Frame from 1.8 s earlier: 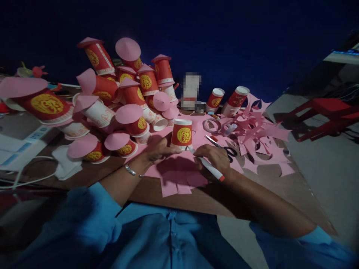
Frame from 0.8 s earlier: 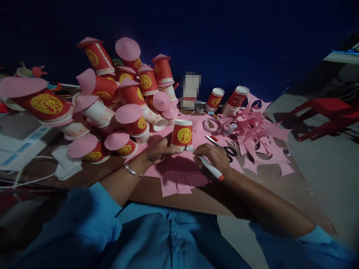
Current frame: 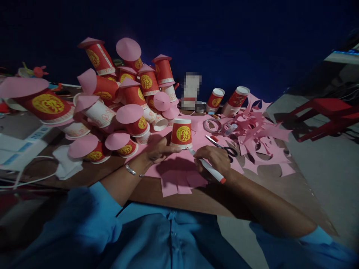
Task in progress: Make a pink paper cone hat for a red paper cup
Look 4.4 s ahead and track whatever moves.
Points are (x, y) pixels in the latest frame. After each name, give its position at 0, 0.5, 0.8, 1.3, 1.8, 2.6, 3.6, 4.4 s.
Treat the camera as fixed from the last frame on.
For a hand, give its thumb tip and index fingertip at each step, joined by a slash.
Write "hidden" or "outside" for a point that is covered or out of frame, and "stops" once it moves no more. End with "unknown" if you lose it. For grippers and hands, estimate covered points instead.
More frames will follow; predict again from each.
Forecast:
left hand: (183, 151)/(187, 135) (184, 152)/(186, 142) (184, 151)/(188, 139) (184, 152)/(185, 143) (183, 151)/(185, 140) (185, 153)/(187, 139) stops
right hand: (196, 157)/(193, 160) (195, 157)/(192, 160) (195, 155)/(193, 158) (196, 156)/(194, 159) (196, 158)/(194, 162) (195, 156)/(193, 161) (196, 159)/(194, 159) (193, 158)/(192, 152)

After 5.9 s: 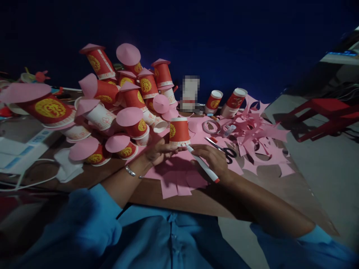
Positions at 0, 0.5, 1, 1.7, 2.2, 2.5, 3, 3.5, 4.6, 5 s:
red paper cup with gold emblem: (179, 132) (179, 131) (179, 129) (179, 132) (179, 131) (179, 132) (179, 132) (180, 133) (183, 138) (186, 135)
white marker with red end: (204, 165) (205, 166) (204, 164) (203, 167) (205, 168) (205, 168) (205, 168) (205, 167) (203, 141) (206, 139)
left hand: (178, 148)/(182, 139) (177, 147)/(183, 133) (174, 144)/(184, 131) (178, 149)/(182, 135) (177, 146)/(183, 134) (176, 146)/(182, 134) (177, 148)/(183, 134) (181, 149)/(183, 138) (191, 157)/(179, 131) (181, 142)/(183, 131)
right hand: (192, 160)/(190, 154) (192, 161)/(191, 156) (193, 160)/(191, 153) (191, 163)/(189, 156) (191, 163)/(190, 157) (191, 163)/(190, 157) (191, 163)/(190, 157) (192, 162)/(189, 155) (190, 153)/(194, 133) (192, 151)/(200, 130)

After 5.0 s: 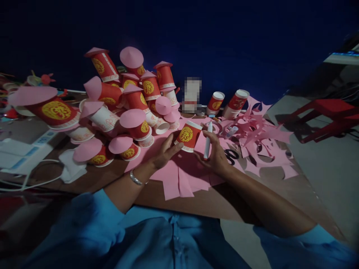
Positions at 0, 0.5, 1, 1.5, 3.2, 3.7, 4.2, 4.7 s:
red paper cup with gold emblem: (188, 137) (187, 138) (190, 137) (187, 139) (181, 132) (187, 135) (184, 132) (182, 134)
white marker with red end: (208, 140) (206, 141) (208, 140) (205, 141) (196, 129) (204, 131) stops
left hand: (184, 143)/(185, 132) (192, 154)/(181, 132) (185, 144)/(185, 132) (193, 155)/(182, 131) (188, 147)/(178, 128) (185, 147)/(184, 133) (178, 140)/(183, 131) (188, 150)/(175, 131)
right hand: (194, 152)/(202, 132) (192, 153)/(200, 133) (193, 152)/(203, 130) (193, 152)/(200, 132) (181, 131)/(193, 120) (193, 130)/(199, 124) stops

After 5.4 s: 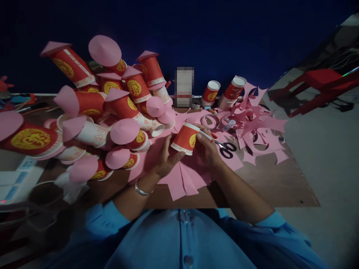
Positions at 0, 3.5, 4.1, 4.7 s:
white marker with red end: (205, 135) (200, 155) (204, 152) (206, 151)
right hand: (196, 134)/(194, 127) (191, 150)/(190, 149) (195, 146)/(194, 145) (196, 145)/(195, 146)

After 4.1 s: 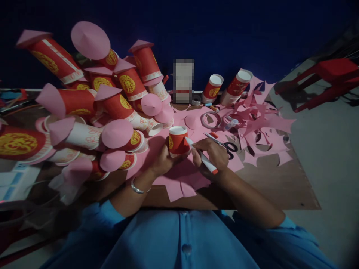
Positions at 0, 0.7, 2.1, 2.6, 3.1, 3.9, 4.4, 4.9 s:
white marker with red end: (203, 157) (204, 156) (193, 166) (192, 167) (197, 163) (192, 166) (192, 164) (198, 160)
right hand: (193, 150)/(192, 150) (195, 149)/(193, 150) (185, 158)/(184, 159) (185, 159)/(184, 162) (189, 154)/(188, 157) (185, 161)/(183, 159) (184, 157)/(183, 158) (190, 152)/(189, 153)

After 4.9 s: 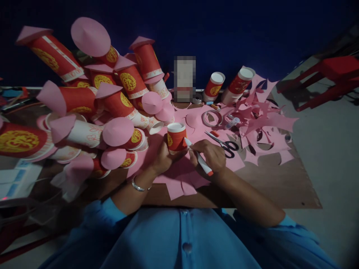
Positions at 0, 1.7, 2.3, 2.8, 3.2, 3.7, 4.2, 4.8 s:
white marker with red end: (199, 158) (198, 164) (207, 137) (203, 132) (195, 137) (194, 140) (210, 158) (200, 162)
left hand: (187, 150)/(178, 137) (186, 152)/(176, 138) (169, 146)/(171, 136) unknown
right hand: (191, 150)/(190, 152) (190, 156)/(188, 158) (193, 146)/(199, 128) (182, 153)/(195, 124) (183, 150)/(187, 127) (181, 153)/(187, 132) (197, 154)/(193, 142) (190, 154)/(189, 153)

